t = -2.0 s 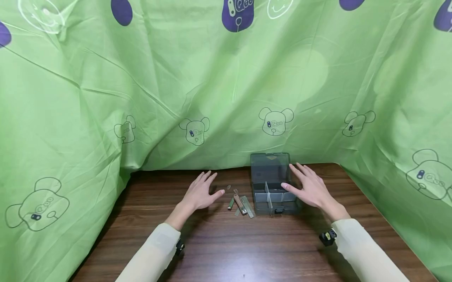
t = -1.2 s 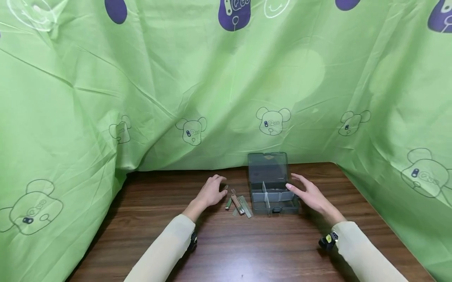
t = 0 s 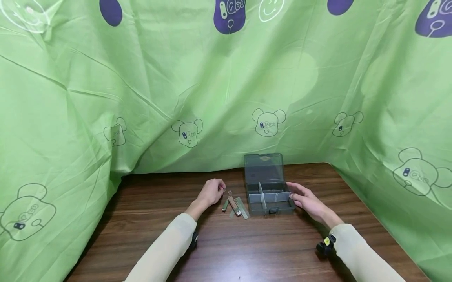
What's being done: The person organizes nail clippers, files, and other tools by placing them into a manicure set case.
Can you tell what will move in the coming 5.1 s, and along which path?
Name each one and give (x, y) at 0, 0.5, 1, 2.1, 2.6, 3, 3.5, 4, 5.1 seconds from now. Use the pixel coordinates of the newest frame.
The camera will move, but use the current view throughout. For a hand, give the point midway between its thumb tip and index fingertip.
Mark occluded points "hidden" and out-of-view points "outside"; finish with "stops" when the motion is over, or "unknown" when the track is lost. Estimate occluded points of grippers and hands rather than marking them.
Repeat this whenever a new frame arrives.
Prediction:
small wire clip: hidden hidden (255, 197) (255, 207) (255, 207) (255, 207) (255, 207) (255, 207) hidden
small wire clip: (230, 193) (230, 193) (230, 193) (230, 193) (230, 193) (230, 193) (230, 193) (233, 190) (256, 198)
left hand: (222, 191) (240, 190) (253, 198) (248, 193) (229, 187) (228, 193) (227, 196) (232, 192) (256, 198)

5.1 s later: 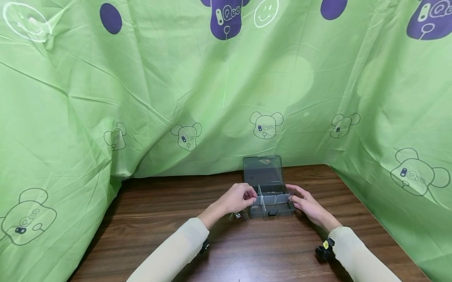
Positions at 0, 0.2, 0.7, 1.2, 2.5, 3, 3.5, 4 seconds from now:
large silver nail clipper: (237, 215) (237, 215) (237, 215) (234, 209) (249, 198) (274, 196) (284, 202) (281, 211)
left hand: (255, 200) (248, 197) (234, 200) (233, 208) (246, 202) (271, 200) (280, 205) (278, 202)

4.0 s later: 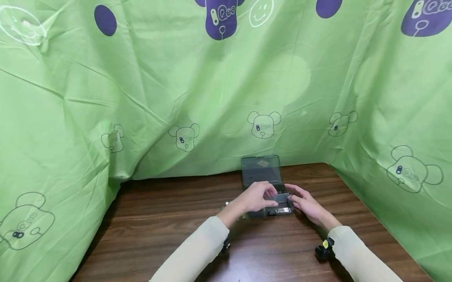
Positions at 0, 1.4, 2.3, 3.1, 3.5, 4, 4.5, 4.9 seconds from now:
small silver nail clipper: hidden (221, 214) (222, 209) (245, 196) (265, 200) (277, 201) (281, 203) (281, 210)
left hand: (276, 201) (223, 207) (217, 213) (242, 200) (261, 202) (273, 205) (277, 205) (274, 202)

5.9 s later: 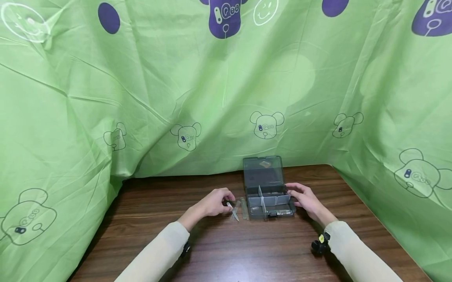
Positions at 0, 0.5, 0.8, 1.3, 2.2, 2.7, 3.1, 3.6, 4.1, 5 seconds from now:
white-handled metal nail file: (233, 211) (235, 212) (234, 213) (234, 204) (267, 194) (276, 188) (279, 192) (273, 200) stops
left hand: (232, 206) (230, 211) (228, 213) (227, 205) (261, 197) (272, 192) (275, 194) (273, 193) (257, 191) (236, 202)

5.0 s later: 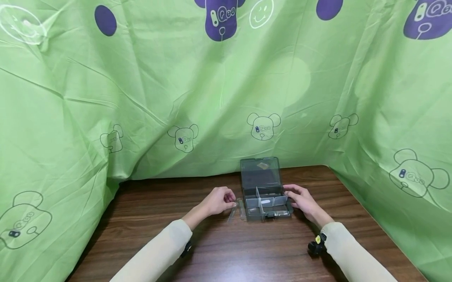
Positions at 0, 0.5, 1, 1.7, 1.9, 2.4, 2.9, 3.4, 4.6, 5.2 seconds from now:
short clear glass nail file: (233, 211) (233, 211) (234, 207) (235, 207) (235, 207) (235, 205) (241, 194) (258, 189) (275, 189) (274, 199)
left hand: (234, 204) (234, 212) (230, 210) (231, 210) (230, 211) (229, 207) (238, 196) (254, 192) (272, 191) (262, 191)

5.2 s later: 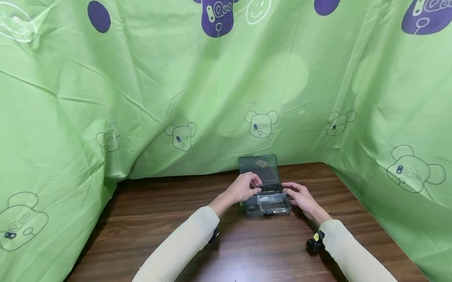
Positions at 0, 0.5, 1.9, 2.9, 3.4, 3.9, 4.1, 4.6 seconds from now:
long clear glass nail file: (242, 207) (242, 207) (244, 215) (242, 203) (257, 192) (269, 185) (273, 185) (274, 188)
left hand: (260, 189) (242, 193) (237, 212) (231, 206) (246, 196) (259, 190) (264, 190) (265, 192)

